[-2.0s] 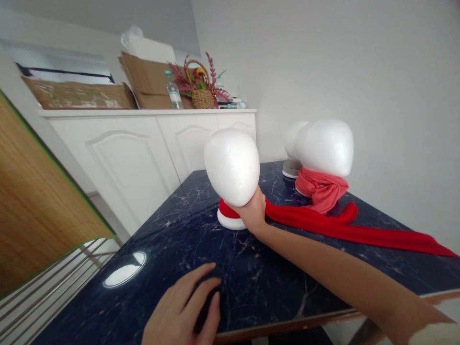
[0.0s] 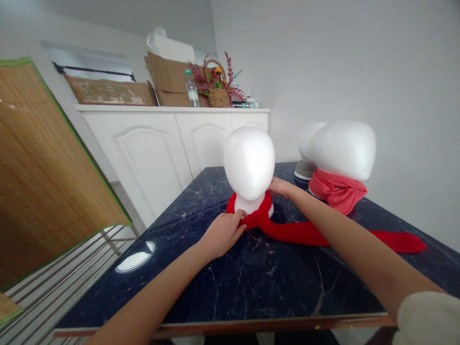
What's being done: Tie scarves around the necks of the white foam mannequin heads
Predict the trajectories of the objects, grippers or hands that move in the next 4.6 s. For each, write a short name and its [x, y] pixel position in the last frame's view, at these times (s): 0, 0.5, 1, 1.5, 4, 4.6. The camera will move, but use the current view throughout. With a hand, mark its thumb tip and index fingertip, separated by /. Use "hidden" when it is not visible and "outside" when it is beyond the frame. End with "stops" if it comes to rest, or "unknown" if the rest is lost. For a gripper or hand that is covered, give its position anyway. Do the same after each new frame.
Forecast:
white foam mannequin head: [249, 169] [249, 169] [249, 169] [249, 169] [202, 122] [189, 154]
bright red scarf: [280, 231] [277, 231] [277, 234] [277, 236] [262, 216] [262, 216]
left hand: [245, 225]/[244, 221] [249, 225]/[249, 222] [242, 229]/[248, 227] [229, 233]/[235, 236] [220, 169]/[208, 151] [198, 175]/[193, 169]
right hand: [260, 187]/[262, 185] [271, 208]/[262, 206] [273, 216]/[263, 211] [279, 202]/[277, 200] [215, 168]/[230, 158] [191, 176]/[201, 170]

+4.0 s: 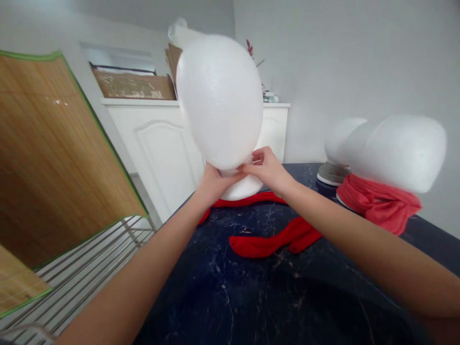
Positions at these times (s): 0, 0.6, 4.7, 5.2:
white foam mannequin head: [223, 115] [204, 150] [207, 155] [207, 155]
white foam mannequin head: [395, 161] [395, 161] [395, 161] [374, 160]
coral pink scarf: [379, 203] [379, 203] [379, 203] [369, 212]
left hand: [240, 170]/[227, 149] [213, 173]/[208, 166] [348, 195]/[335, 191] [388, 185]/[377, 180]
right hand: [235, 168]/[251, 157] [206, 174]/[216, 168] [436, 196]/[429, 183] [424, 184]/[405, 184]

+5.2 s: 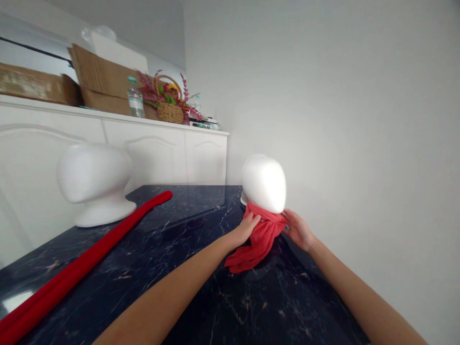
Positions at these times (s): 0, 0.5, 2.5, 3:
white foam mannequin head: [266, 191] [213, 187] [200, 206] [202, 208]
coral pink scarf: [260, 235] [179, 252] [229, 258] [224, 271]
left hand: [261, 214]/[263, 208] [193, 219]/[198, 208] [144, 235]/[153, 232] [202, 248]/[188, 222]
right hand: [284, 211]/[277, 211] [220, 223]/[210, 220] [214, 234]/[215, 231] [213, 239]/[211, 239]

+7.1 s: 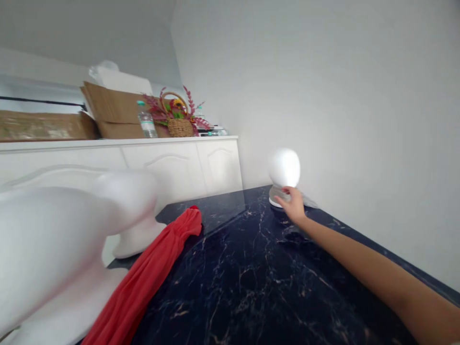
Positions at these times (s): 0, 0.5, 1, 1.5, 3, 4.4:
white foam mannequin head: [285, 173] [284, 174] [291, 172] [278, 211] [235, 220] [235, 220]
gray sheer scarf: [282, 196] [282, 198] [278, 196] [293, 267] [301, 296] [297, 325]
right hand: [276, 198]/[279, 191] [278, 192]/[290, 180] [278, 187]/[290, 178] [279, 247]/[279, 220] [265, 254]/[272, 260] [287, 289]/[265, 283]

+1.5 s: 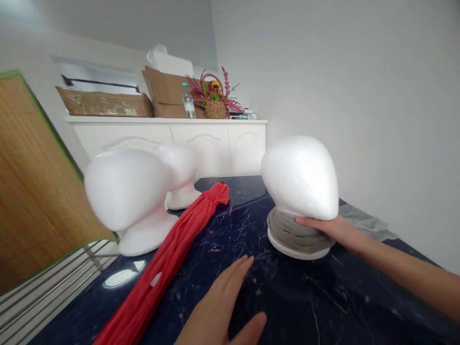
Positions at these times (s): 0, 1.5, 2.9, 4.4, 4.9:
white foam mannequin head: [300, 190] [263, 189] stops
gray sheer scarf: [305, 237] [309, 259] [301, 275] [288, 291] [259, 257]
right hand: [297, 218]/[299, 199] [282, 224]/[288, 229] [297, 250]/[280, 241] [293, 248]/[290, 252] [310, 234]/[317, 232]

